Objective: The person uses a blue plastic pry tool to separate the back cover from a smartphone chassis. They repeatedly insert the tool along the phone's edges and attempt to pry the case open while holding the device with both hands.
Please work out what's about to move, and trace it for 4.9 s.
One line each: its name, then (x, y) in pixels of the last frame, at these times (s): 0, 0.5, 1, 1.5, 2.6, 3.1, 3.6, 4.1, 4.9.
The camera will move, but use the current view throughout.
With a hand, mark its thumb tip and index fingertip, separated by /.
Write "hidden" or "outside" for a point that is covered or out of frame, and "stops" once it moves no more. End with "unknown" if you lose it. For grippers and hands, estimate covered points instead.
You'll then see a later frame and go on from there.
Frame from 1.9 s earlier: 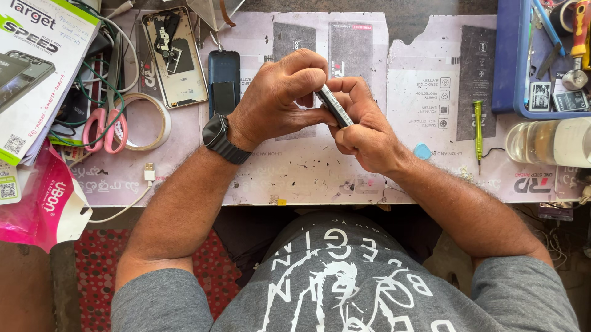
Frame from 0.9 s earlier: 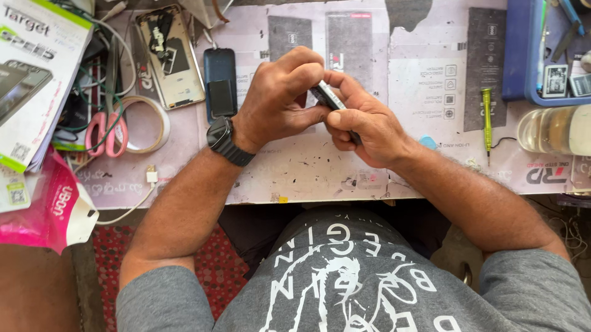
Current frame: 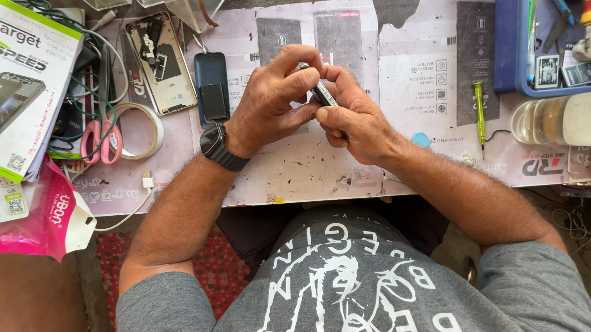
small black and silver keypad phone: (325, 96) (333, 104) (337, 108) (336, 99) (342, 77) (341, 77) (339, 81) (341, 81) (329, 93)
left hand: (332, 105)/(322, 83) (344, 124)/(337, 98) (344, 117)/(344, 109) (340, 118)/(343, 127) (301, 84)/(319, 62) (285, 89)/(316, 65) (305, 95)/(319, 76) (312, 101)/(324, 85) (319, 91)/(308, 71)
right hand: (321, 110)/(309, 70) (348, 102)/(319, 69) (349, 101)/(325, 69) (355, 98)/(327, 61) (357, 78)/(364, 45) (356, 76)/(363, 44) (349, 90)/(365, 50) (345, 87)/(364, 42) (330, 122)/(314, 66)

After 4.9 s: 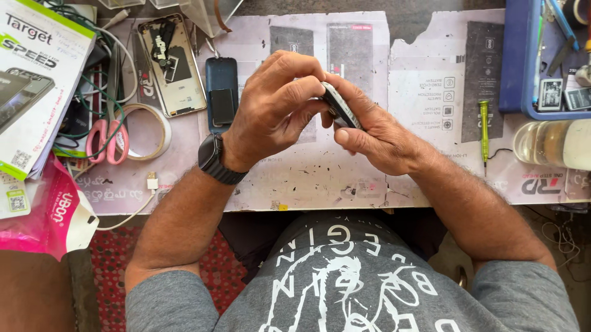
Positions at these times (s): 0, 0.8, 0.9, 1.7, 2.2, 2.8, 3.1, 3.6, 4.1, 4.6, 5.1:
small black and silver keypad phone: (341, 108) (335, 107) (332, 110) (339, 109) (334, 108) (329, 113) stops
left hand: (332, 106)/(323, 88) (335, 117)/(322, 91) (334, 118)/(317, 96) (340, 120)/(325, 90) (347, 125)/(326, 95) (337, 124)/(319, 99) (338, 125)/(320, 99) (338, 125)/(321, 101) (336, 124)/(317, 103) (336, 125)/(317, 104) (340, 127)/(320, 107)
right hand: (341, 136)/(326, 79) (337, 127)/(324, 81) (335, 129)/(322, 84) (338, 123)/(329, 89) (337, 124)/(333, 92) (333, 126)/(329, 97) (333, 125)/(329, 106) (331, 126)/(325, 110) (332, 128)/(326, 98) stops

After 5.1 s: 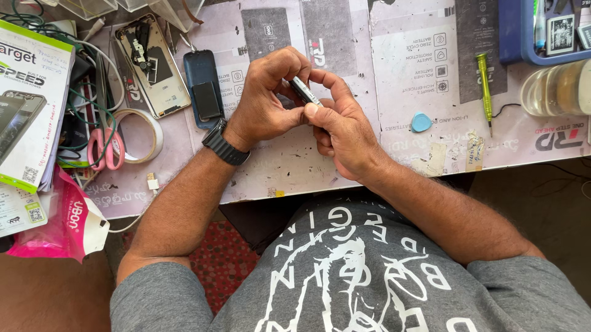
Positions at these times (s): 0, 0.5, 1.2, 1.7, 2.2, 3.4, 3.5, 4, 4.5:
small black and silver keypad phone: (307, 94) (312, 101) (325, 110) (328, 111) (324, 117) stops
blue plastic pry pick: (421, 123) (421, 123) (421, 123) (422, 122) (393, 123) (315, 88) (316, 85) (318, 83) (315, 88)
left hand: (321, 105)/(296, 86) (318, 107)/(297, 85) (320, 104)/(315, 83) (313, 96)/(306, 86) (312, 105)/(310, 94) (311, 108)/(309, 90) (311, 110)/(309, 89) (312, 110)/(308, 93) (314, 109)/(308, 94)
right hand: (312, 108)/(310, 76) (315, 108)/(313, 79) (317, 132)/(334, 114) (411, 133)/(422, 113) (388, 128)/(394, 119) (317, 87)/(318, 75) (319, 86)/(319, 72) (319, 83)/(321, 74) (316, 86)/(318, 78)

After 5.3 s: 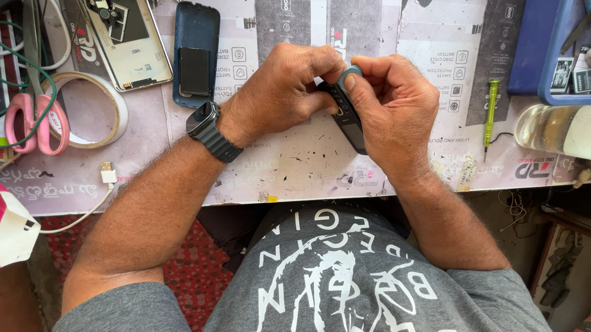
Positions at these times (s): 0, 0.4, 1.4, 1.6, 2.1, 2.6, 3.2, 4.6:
blue plastic pry pick: (350, 77) (350, 78) (362, 76) (358, 76) (361, 77) (357, 82) (356, 80) (375, 124)
right hand: (350, 75)/(353, 66) (353, 75)/(354, 64) (367, 73)/(370, 58) (362, 76)/(366, 54) (364, 76)/(368, 60) (360, 81)/(367, 71) (360, 80)/(365, 71) (348, 114)/(363, 115)

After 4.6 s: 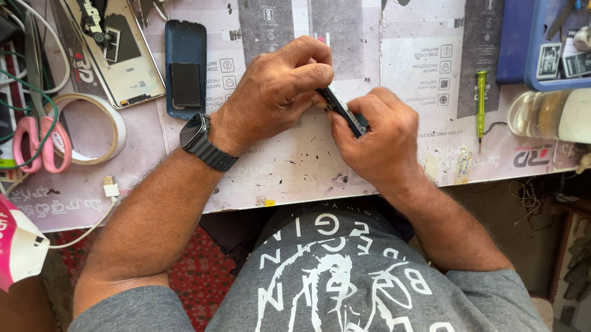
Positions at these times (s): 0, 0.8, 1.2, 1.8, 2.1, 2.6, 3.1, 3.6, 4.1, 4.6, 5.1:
small black and silver keypad phone: (339, 108) (346, 102) (349, 104) (358, 108) (355, 112) (355, 105) (351, 101) (326, 95) (344, 115) (348, 109) (355, 110)
blue plastic pry pick: (361, 121) (364, 118) (370, 121) hidden hidden hidden hidden (393, 112) (400, 120) (406, 128) (412, 135)
left hand: (326, 93)/(329, 84) (332, 96)/(351, 94) (340, 96)/(338, 73) (271, 44)/(281, 48) (278, 37)/(281, 55) (333, 87)/(326, 68) (341, 105)/(335, 68) (312, 75)/(309, 47) (340, 103)/(336, 72) (343, 110)/(344, 101) (352, 111)/(354, 102)
right hand: (334, 113)/(348, 113) (340, 106)/(355, 104) (344, 107)/(360, 109) (352, 111)/(373, 111) (350, 114)/(368, 113) (345, 108)/(365, 108) (336, 105)/(357, 105) (378, 115)/(394, 100) (339, 133)/(354, 35) (347, 131)/(330, 61) (355, 136)/(336, 61)

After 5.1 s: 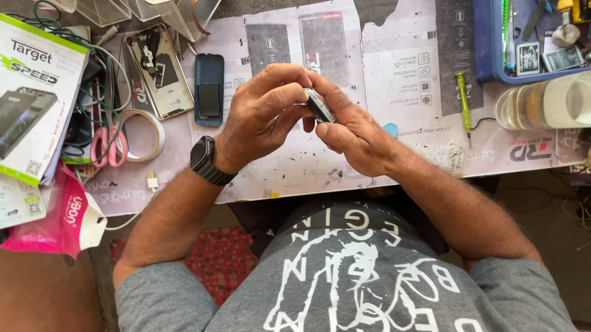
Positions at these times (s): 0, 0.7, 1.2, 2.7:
small black and silver keypad phone: (320, 107) (326, 116) (326, 116) (313, 141)
left hand: (314, 106)/(307, 95) (325, 131)/(309, 99) (320, 121)/(314, 101) (308, 141)/(305, 123)
right hand: (328, 130)/(306, 72) (331, 135)/(314, 86) (327, 132)/(321, 91) (315, 148)/(312, 118)

